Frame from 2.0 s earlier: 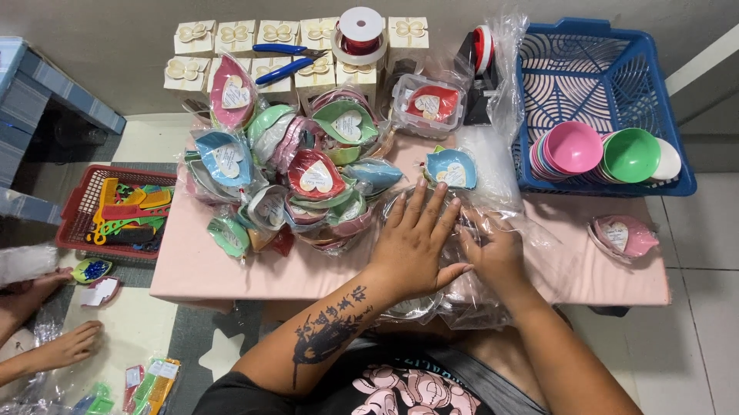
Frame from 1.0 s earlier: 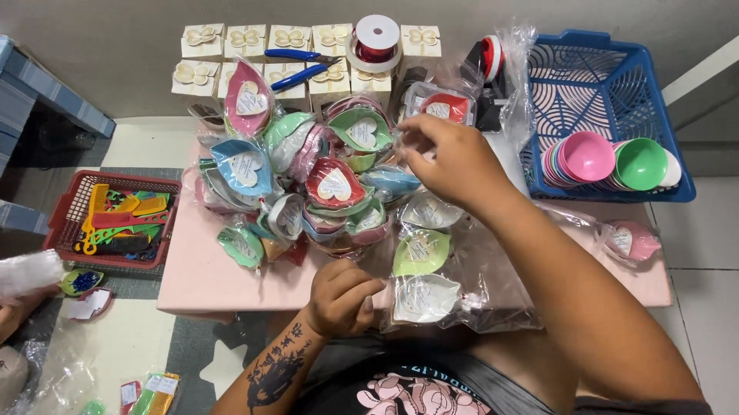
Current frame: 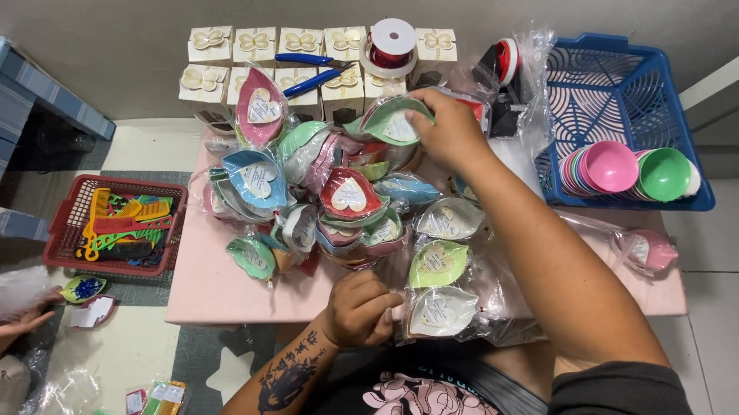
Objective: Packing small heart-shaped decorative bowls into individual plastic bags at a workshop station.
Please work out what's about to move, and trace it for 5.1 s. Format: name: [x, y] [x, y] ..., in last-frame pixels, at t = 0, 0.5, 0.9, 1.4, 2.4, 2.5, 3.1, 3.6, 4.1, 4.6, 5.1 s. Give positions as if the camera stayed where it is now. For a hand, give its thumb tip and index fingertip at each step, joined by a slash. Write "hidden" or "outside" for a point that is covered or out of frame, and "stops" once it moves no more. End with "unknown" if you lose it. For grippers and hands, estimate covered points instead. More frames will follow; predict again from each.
green leaf-shaped wrapped bowl: [396, 121] [445, 159] [484, 159] [650, 240] [514, 251] [510, 251] [466, 260] [449, 264] [455, 267] stops
large clear plastic bag: [468, 274] [494, 280] [500, 280] [514, 277] [521, 278] [519, 278] [515, 276] [512, 276] [518, 278] [523, 277] [501, 274]
left hand: [392, 308]/[400, 299] [394, 313]/[404, 301] [397, 311]/[406, 299] [400, 303]/[405, 295] [420, 278]/[435, 253] [420, 279]/[435, 255] [427, 284]/[435, 256] [433, 286]/[437, 255] [452, 294]/[449, 247] [468, 308]/[472, 260] [404, 311]/[413, 298]
right hand: [413, 118]/[413, 99] [476, 149]/[468, 153] [510, 148]/[504, 139] [680, 246]/[694, 223] [545, 258]/[538, 233] [544, 257]/[539, 234] [503, 264]/[495, 239] [479, 255]/[477, 249] [483, 256]/[477, 244] [602, 188]/[597, 175] [458, 166]/[463, 148]

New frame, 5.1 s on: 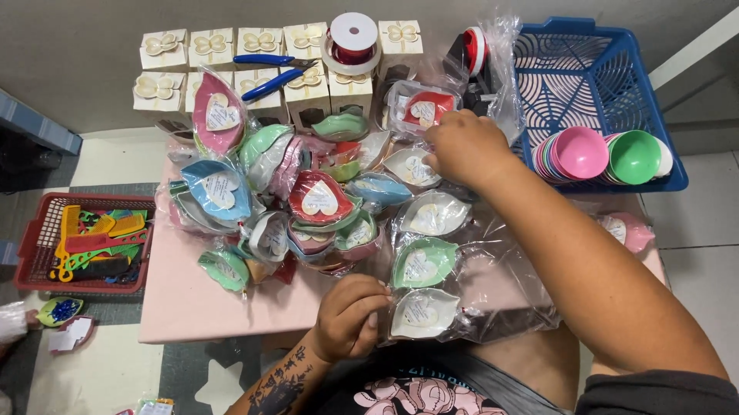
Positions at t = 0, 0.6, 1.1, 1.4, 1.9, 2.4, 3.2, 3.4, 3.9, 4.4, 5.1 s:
white leaf-shaped wrapped bowl: [413, 166] [425, 152] [575, 218] [626, 264] [487, 270] [478, 271] [460, 283] [448, 293] [440, 299] [421, 297] [423, 305]
large clear plastic bag: [476, 271] [482, 271] [502, 277] [507, 273] [497, 274] [498, 271] [485, 275] [484, 275] [485, 275] [488, 279] [488, 280]
left hand: [379, 315]/[389, 302] [381, 313]/[389, 301] [406, 351]/[407, 304] [432, 362]/[427, 313] [438, 340]/[441, 294] [443, 330]/[443, 283] [459, 327]/[458, 271] [459, 328]/[458, 271] [465, 327]/[467, 272] [408, 362]/[400, 280] [423, 330]/[417, 291]
right hand: [432, 161]/[437, 142] [453, 137]/[457, 135] [611, 208]/[620, 194] [650, 267]/[674, 256] [520, 280]/[517, 252] [508, 285]/[510, 257] [487, 290]/[485, 266] [481, 290]/[477, 272] [464, 295]/[461, 282] [464, 288]/[462, 284] [516, 274]/[479, 263]

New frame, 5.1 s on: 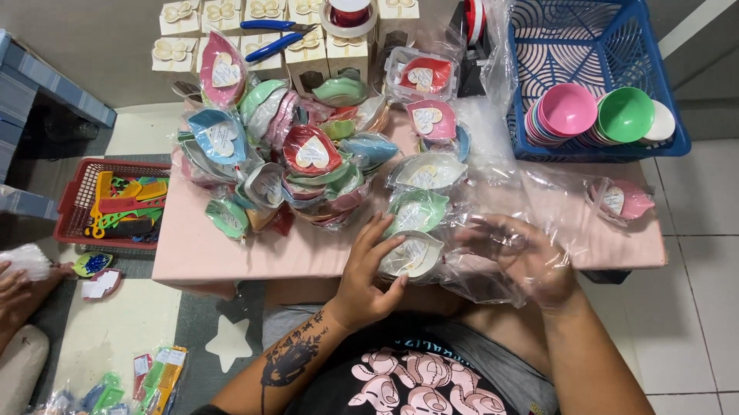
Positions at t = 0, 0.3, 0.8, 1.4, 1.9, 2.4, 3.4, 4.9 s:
green leaf-shaped wrapped bowl: [417, 212] [417, 212] [417, 212] [417, 212] [417, 212] [417, 212] [416, 215] [431, 207]
large clear plastic bag: [476, 231] [473, 224] [471, 221] [468, 223] [467, 222] [464, 221] [458, 224] [489, 224]
left hand: [409, 276]/[405, 236] [415, 277]/[408, 237] [416, 280]/[400, 233] [409, 284]/[397, 231] [413, 284]/[402, 234] [413, 284]/[404, 236] [406, 282]/[405, 244] [439, 214]/[428, 165]
right hand: [504, 225]/[471, 219] [470, 311]/[472, 238] [443, 242]/[445, 241] [428, 240]/[428, 238] [423, 244]/[418, 239] [425, 244]/[417, 237] [443, 234]/[430, 215] [450, 174]/[475, 192]

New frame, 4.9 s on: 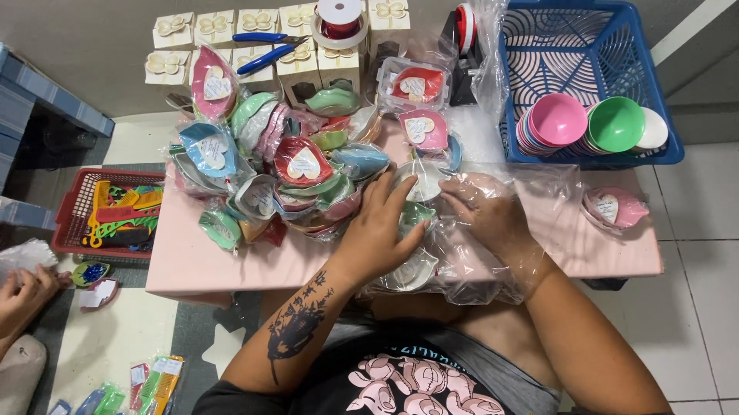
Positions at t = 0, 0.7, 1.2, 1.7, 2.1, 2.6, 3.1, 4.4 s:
large clear plastic bag: [473, 235] [462, 231] [459, 228] [459, 229] [458, 233] [467, 243] [476, 245] [454, 231]
left hand: [424, 225]/[412, 177] [440, 218]/[436, 173] [441, 227]/[441, 174] [442, 237]/[442, 176] [441, 246]/[446, 181] [441, 249]/[453, 187] [441, 256]/[458, 196] [445, 221]/[434, 169]
right hand: [433, 186]/[460, 202] [472, 209]/[473, 193] [448, 200]/[443, 177] [443, 205]/[438, 194] [483, 205]/[481, 178] [550, 193]/[521, 192] [520, 266]/[486, 216] [449, 184]/[445, 169]

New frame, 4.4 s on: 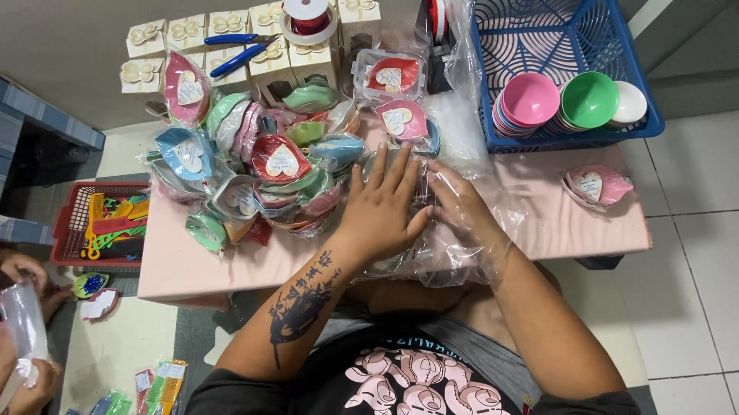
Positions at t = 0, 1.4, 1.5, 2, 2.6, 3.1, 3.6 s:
left hand: [428, 212]/[414, 160] [403, 213]/[386, 165] [381, 215]/[369, 166] [366, 215]/[360, 162] [430, 217]/[405, 165] [418, 217]/[406, 166] [414, 222]/[409, 167]
right hand: [431, 175]/[428, 160] [424, 189]/[428, 166] [423, 189]/[427, 165] [426, 188]/[425, 164] [423, 190]/[419, 166] stops

